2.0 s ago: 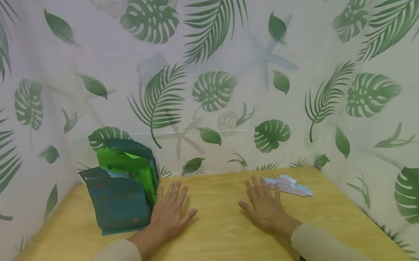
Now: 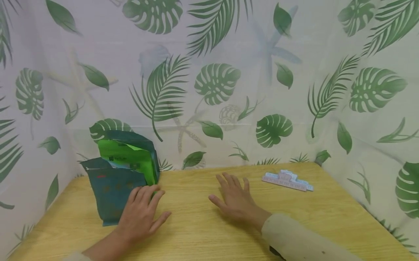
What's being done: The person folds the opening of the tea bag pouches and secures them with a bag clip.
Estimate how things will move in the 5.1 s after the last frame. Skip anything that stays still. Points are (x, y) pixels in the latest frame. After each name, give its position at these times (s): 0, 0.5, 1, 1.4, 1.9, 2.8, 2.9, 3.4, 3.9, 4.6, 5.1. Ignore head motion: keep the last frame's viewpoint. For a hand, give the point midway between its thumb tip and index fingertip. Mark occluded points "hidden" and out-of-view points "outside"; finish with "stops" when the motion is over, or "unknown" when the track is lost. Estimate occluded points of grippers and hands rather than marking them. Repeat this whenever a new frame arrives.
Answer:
dark teal tea pouch: (117, 191) (117, 191) (117, 191) (117, 191) (117, 191) (117, 191) (117, 191) (120, 192) (132, 195) (154, 193) (169, 191)
left hand: (177, 195) (170, 196) (161, 196) (151, 196) (141, 198) (112, 188) (113, 189) (125, 191) (135, 190) (154, 188) (166, 186)
right hand: (219, 180) (210, 183) (197, 186) (185, 188) (171, 191) (156, 191) (156, 191) (161, 192) (171, 191) (190, 188) (201, 186)

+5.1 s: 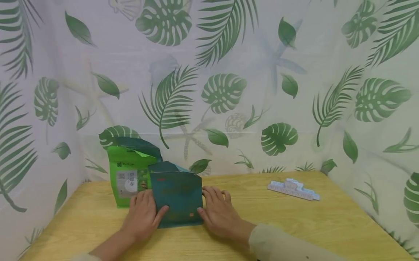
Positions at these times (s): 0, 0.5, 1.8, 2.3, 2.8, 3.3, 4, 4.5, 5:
dark teal tea pouch: (177, 196) (191, 194) (200, 196) stops
purple bag clip: (291, 190) (291, 190) (291, 190) (291, 190) (291, 190) (291, 190) (285, 189) (283, 189) (268, 178)
left hand: (172, 192) (185, 192) (209, 161) stops
right hand: (207, 193) (219, 191) (224, 169) (222, 173) (258, 158) (284, 162) (289, 180) (285, 181) (270, 173)

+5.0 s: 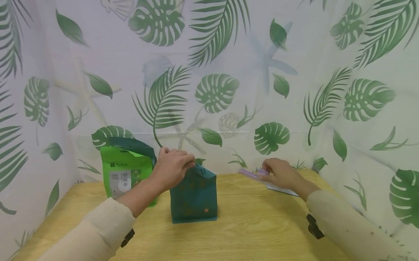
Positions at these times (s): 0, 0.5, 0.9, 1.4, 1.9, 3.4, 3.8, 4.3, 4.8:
dark teal tea pouch: (194, 194) (193, 194) (193, 194) (194, 194) (193, 194) (196, 192) (195, 191) (196, 192) (202, 187)
purple bag clip: (260, 176) (243, 174) (233, 176) (225, 176) (216, 173) (203, 167) (203, 167) (202, 167) (209, 162)
left hand: (202, 163) (202, 163) (203, 163) (202, 162) (202, 160) (188, 174) (187, 183) (189, 195) (195, 189)
right hand: (263, 171) (249, 168) (242, 169) (235, 169) (227, 167) (222, 182) (222, 194) (225, 201) (229, 195)

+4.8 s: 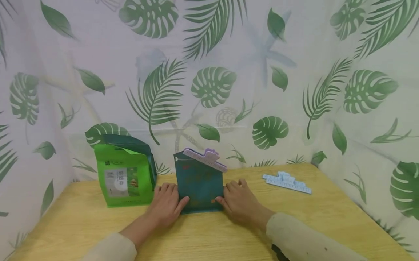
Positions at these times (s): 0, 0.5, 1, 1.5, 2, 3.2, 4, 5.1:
dark teal tea pouch: (200, 184) (206, 178) (212, 171) (213, 164) (213, 159) stops
purple bag clip: (206, 159) (212, 154) (219, 148) (220, 141) stops
left hand: (193, 186) (198, 182) (203, 176) (204, 172) (203, 172) (190, 183) (159, 186) (117, 192)
right hand: (227, 191) (232, 186) (238, 181) (238, 176) (236, 172) (212, 180) (188, 185) (164, 190)

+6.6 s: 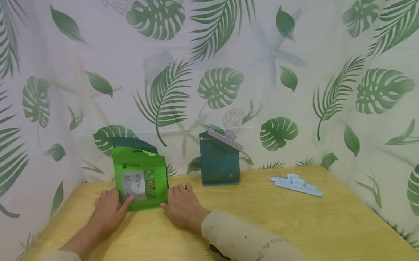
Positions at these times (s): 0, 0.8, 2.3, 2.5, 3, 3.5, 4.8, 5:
bright green tea pouch: (141, 180) (146, 181) (173, 183) (178, 183) (190, 181) (199, 181) (223, 180) (223, 180)
left hand: (142, 191) (144, 192) (168, 195) (172, 194) (182, 193) (191, 193) (208, 181) (208, 163)
right hand: (178, 196) (182, 197) (206, 197) (210, 197) (220, 197) (228, 196) (252, 182) (252, 170)

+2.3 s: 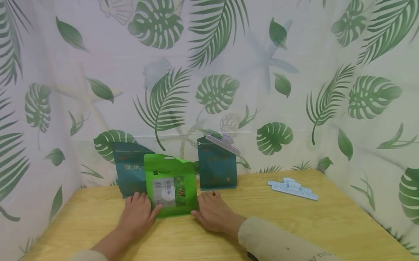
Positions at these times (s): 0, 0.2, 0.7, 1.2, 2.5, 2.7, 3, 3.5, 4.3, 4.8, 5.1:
bright green tea pouch: (172, 186) (176, 186) (188, 184) (197, 184) (219, 183) stops
left hand: (166, 198) (170, 198) (180, 196) (189, 196) (206, 184) (205, 167) (214, 149) (233, 149) (231, 156) stops
right hand: (204, 200) (207, 200) (218, 200) (225, 199) (249, 185) (249, 173) (246, 163) (244, 161) (240, 163) (254, 159) (278, 164)

